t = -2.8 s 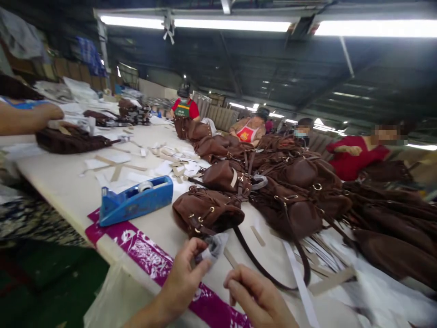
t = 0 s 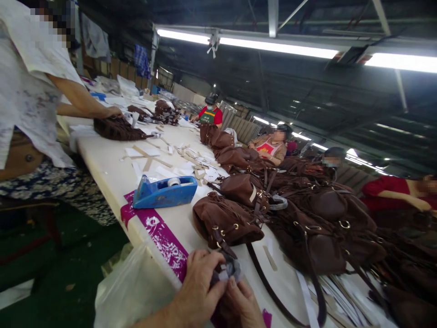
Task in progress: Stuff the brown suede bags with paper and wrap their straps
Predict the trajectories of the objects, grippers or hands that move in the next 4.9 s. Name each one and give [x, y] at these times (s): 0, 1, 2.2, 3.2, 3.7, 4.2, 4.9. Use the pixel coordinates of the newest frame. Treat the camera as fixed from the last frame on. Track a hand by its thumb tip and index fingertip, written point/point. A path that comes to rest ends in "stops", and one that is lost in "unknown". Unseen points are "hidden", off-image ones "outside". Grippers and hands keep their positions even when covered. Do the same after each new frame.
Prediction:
coiled strap wrapped in plastic: [226, 270] [221, 271] [223, 269] [221, 265] [226, 257] [205, 215] [205, 215]
brown suede bag: [225, 221] [225, 221] [225, 221] [225, 221] [225, 221] [226, 209] [219, 200]
left hand: [223, 282]/[225, 268] [219, 271]/[219, 252] [210, 278]/[224, 259] [206, 264]/[214, 262] [193, 248]/[200, 240] [205, 236]/[217, 240] [251, 229]/[257, 221]
right hand: [228, 276]/[223, 273] [232, 277]/[226, 286] [229, 276]/[223, 268] [224, 273]/[217, 266] [224, 283]/[219, 265] [278, 290]/[269, 284] [286, 280]/[271, 275]

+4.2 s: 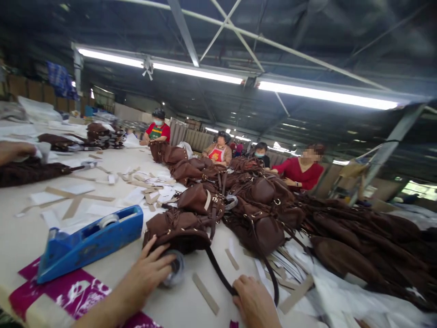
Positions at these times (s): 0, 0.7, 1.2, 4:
brown suede bag: [178, 232] [172, 223] [171, 218] [180, 237]
left hand: [159, 274]/[173, 273] [208, 243]/[213, 231] [201, 233]/[208, 240] unknown
right hand: [242, 294]/[235, 292] [247, 278]/[236, 280] [233, 281]/[232, 248] outside

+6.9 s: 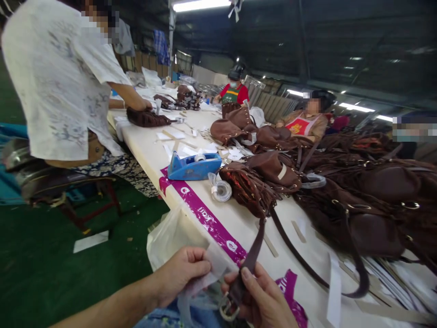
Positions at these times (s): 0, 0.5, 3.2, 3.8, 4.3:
clear plastic sleeve: [203, 277] [200, 272] [188, 275] [197, 285] [202, 287]
brown strap with buckle: [249, 262] [243, 254] [233, 263] stops
left hand: [219, 265]/[216, 271] [210, 266]/[204, 272] [198, 276]/[184, 273] [206, 286]/[202, 296] [209, 288]/[206, 296]
right hand: [240, 266]/[235, 266] [231, 267]/[231, 255] [219, 271]/[216, 264] [221, 264]/[220, 261] [218, 266]/[217, 263]

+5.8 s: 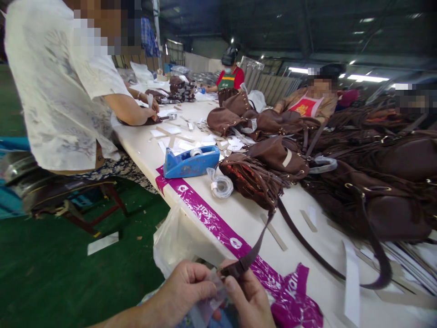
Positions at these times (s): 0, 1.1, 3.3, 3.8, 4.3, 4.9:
clear plastic sleeve: [210, 298] [233, 304] [274, 285] [270, 272] [248, 255] [246, 242]
brown strap with buckle: [244, 262] [254, 255] [277, 244] [273, 239] [260, 234] [267, 221]
left hand: [223, 290]/[221, 302] [240, 283]/[249, 294] [275, 258]/[273, 254] [273, 254]/[267, 250] [262, 267]/[262, 271] [267, 228]/[263, 244]
right hand: [232, 274]/[223, 270] [244, 259]/[243, 277] unknown

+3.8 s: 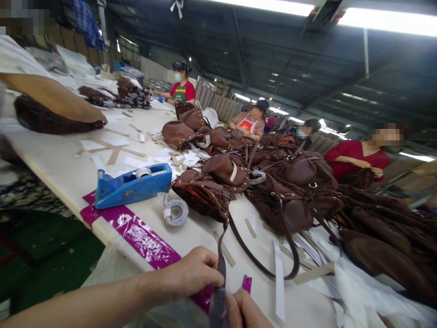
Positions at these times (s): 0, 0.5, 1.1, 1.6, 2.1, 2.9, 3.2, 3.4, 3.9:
clear plastic sleeve: [218, 308] [198, 294] [195, 279] [202, 281] [210, 273] [238, 260] [247, 258] [253, 257] [246, 259]
brown strap with buckle: [221, 266] [209, 263] [216, 248] [218, 253] [223, 248] [235, 228] [236, 232] [239, 234] [240, 241]
left hand: [221, 284]/[216, 281] [209, 308]/[210, 312] [214, 258]/[213, 273] [217, 264]/[207, 263] [220, 248]/[215, 249] [230, 222]/[237, 222] [234, 219]/[231, 218] [237, 222]/[228, 223] unknown

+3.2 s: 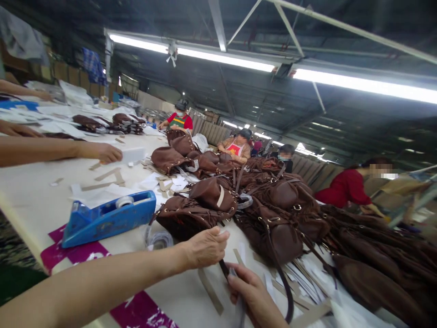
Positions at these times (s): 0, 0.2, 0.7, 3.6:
clear plastic sleeve: [235, 303] [242, 301] [233, 304] [267, 281]
brown strap with buckle: [224, 269] [226, 271] [226, 280] [251, 271]

